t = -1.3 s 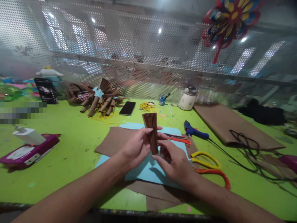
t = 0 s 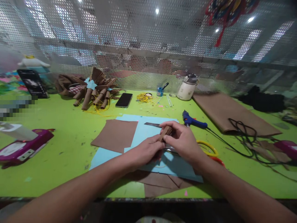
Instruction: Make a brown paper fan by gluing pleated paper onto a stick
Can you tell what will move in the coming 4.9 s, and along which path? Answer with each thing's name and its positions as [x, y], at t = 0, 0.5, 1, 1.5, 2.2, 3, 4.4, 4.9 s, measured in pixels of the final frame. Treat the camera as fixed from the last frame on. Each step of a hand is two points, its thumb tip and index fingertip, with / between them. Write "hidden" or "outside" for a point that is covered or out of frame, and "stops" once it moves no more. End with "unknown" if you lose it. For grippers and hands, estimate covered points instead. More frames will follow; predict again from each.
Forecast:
pleated brown paper: [164, 134] [161, 142] [162, 139] [160, 140] [156, 140] [114, 91] [130, 114] [138, 119]
left hand: [166, 145]/[165, 150] [167, 139]/[170, 147] [167, 139]/[168, 140] [168, 140]/[168, 143] [165, 136]/[165, 142] [116, 97]/[126, 95] [133, 113]/[136, 111] [141, 118]/[145, 118]
right hand: [164, 138]/[161, 127] [167, 133]/[164, 124] [171, 126]/[165, 124] [167, 126]/[165, 123] [166, 122]/[164, 122] [163, 120]/[158, 125] [158, 109]/[159, 107] [175, 79]/[179, 79]

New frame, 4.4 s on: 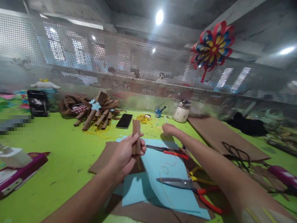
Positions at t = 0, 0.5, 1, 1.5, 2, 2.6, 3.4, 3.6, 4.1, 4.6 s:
pleated brown paper: [136, 138] [143, 143] [146, 146] [138, 138] [133, 135] [143, 139] [156, 147] [154, 146] [146, 141] [149, 141]
thin yellow string: [165, 168] [165, 165] [167, 165] [157, 159] [160, 159] [158, 158] [160, 135] [157, 134] [147, 134] [150, 139]
left hand: [140, 137]/[142, 135] [147, 142]/[150, 142] [150, 144]/[152, 145] [142, 136]/[145, 136] [137, 134]/[139, 133] [148, 138]/[149, 139] [158, 145]/[163, 151] [159, 145]/[162, 149] [151, 140]/[152, 143] [152, 139]/[156, 142]
right hand: [159, 131]/[160, 129] [176, 107]/[179, 108] [163, 107]/[165, 106] [148, 118]/[148, 118] [152, 123]/[152, 121] [153, 130]/[153, 127] [160, 128]/[157, 132] [161, 132]/[156, 134] [158, 151]/[153, 152] [164, 143]/[163, 151]

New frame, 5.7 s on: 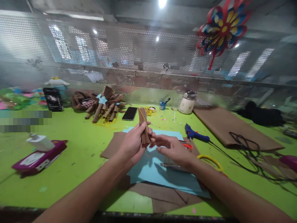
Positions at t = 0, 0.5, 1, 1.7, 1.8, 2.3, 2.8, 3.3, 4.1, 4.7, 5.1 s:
pleated brown paper: [144, 126] [143, 129] [144, 132] [160, 140] [162, 139] [163, 142] [165, 142] [167, 145] [159, 136] [157, 134] [150, 133]
thin yellow string: [145, 121] [145, 133] [145, 137] [160, 143] [160, 143] [166, 138] [168, 138] [170, 138] [161, 130] [158, 131] [151, 135]
left hand: [146, 125]/[150, 123] [146, 129]/[147, 126] [147, 132]/[149, 128] [162, 139]/[165, 143] [163, 140]/[165, 144] [170, 143]/[168, 148] [169, 143]/[170, 148] [171, 143]/[174, 149] [162, 134]/[165, 133] [160, 132]/[163, 134] [155, 131]/[156, 132]
right hand: [156, 149]/[150, 143] [152, 150]/[154, 159] [149, 155]/[151, 164] [163, 133]/[166, 117] [164, 134]/[164, 118] [166, 133]/[162, 127] [170, 128]/[167, 128] [181, 133]/[179, 133] [165, 138]/[165, 143] [157, 160]/[154, 162] [172, 148]/[168, 148]

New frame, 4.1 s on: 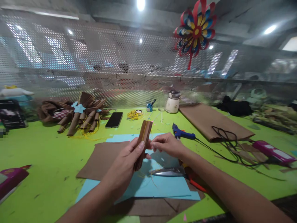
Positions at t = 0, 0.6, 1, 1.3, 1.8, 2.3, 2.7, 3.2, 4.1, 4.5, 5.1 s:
pleated brown paper: [142, 145] [140, 144] [134, 143] [135, 143] [135, 142] [139, 143] [140, 144] [142, 146] stops
thin yellow string: [146, 138] [143, 139] [135, 145] [134, 150] [134, 154] [138, 156] [140, 157] [141, 158] [142, 160] [141, 159] [140, 158]
blue hot glue gun: [182, 134] [182, 134] [182, 134] [177, 134] [182, 125] [170, 134] [166, 137] [168, 133] [171, 127] [171, 129] [170, 132]
left hand: [145, 143]/[150, 141] [144, 141]/[148, 141] [139, 140]/[141, 140] [138, 140]/[141, 139] [139, 146]/[142, 144] [144, 146]/[146, 145] [146, 147]/[147, 145] [147, 148]/[149, 146] [150, 150]/[151, 151] [148, 150]/[150, 149] [148, 149]/[149, 148]
right hand: [151, 145]/[152, 150] [145, 171]/[142, 173] [159, 154]/[155, 155] [184, 135]/[182, 135] [184, 131]/[181, 126] [174, 141]/[170, 148] [171, 143]/[171, 152] [173, 139]/[173, 149] [175, 131]/[174, 142] [174, 135]/[174, 144] [175, 138]/[175, 148]

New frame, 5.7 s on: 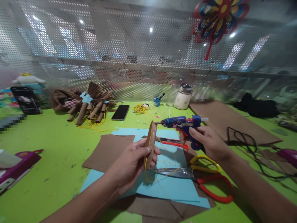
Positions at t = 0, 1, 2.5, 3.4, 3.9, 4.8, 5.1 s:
blue hot glue gun: [184, 125] [185, 123] [184, 126] [186, 131] [186, 136] stops
right hand: [188, 130]/[185, 140] [189, 129]/[184, 138] [189, 131]/[180, 135] [191, 139]/[186, 150] [192, 144]/[187, 153] [189, 140]/[185, 151] [190, 142]/[187, 153]

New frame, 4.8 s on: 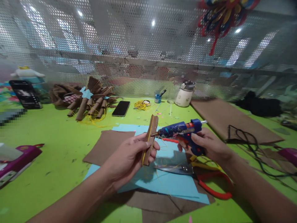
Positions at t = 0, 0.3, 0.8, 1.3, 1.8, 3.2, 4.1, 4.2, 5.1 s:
pleated brown paper: [149, 140] [149, 140] [149, 140] [150, 140] [150, 142] [150, 142] [152, 145] stops
thin yellow string: [145, 152] [145, 152] [145, 152] [146, 151] [146, 155] [146, 175] [149, 179] [149, 179] [152, 176]
blue hot glue gun: [184, 130] [185, 132] [186, 132] [191, 114] [189, 126] [195, 129] stops
left hand: [154, 144]/[157, 145] [153, 144]/[157, 142] [152, 145]/[157, 144] [153, 147]/[157, 144] [154, 146]/[157, 144] [156, 151]/[157, 146] [159, 141]/[156, 149] stops
right hand: [190, 137]/[186, 148] [192, 140]/[187, 150] [193, 138]/[187, 148] [189, 120]/[188, 126] [191, 128]/[190, 124] [152, 131]/[155, 116] [157, 128]/[157, 125] [159, 127]/[158, 126] [159, 130]/[158, 122]

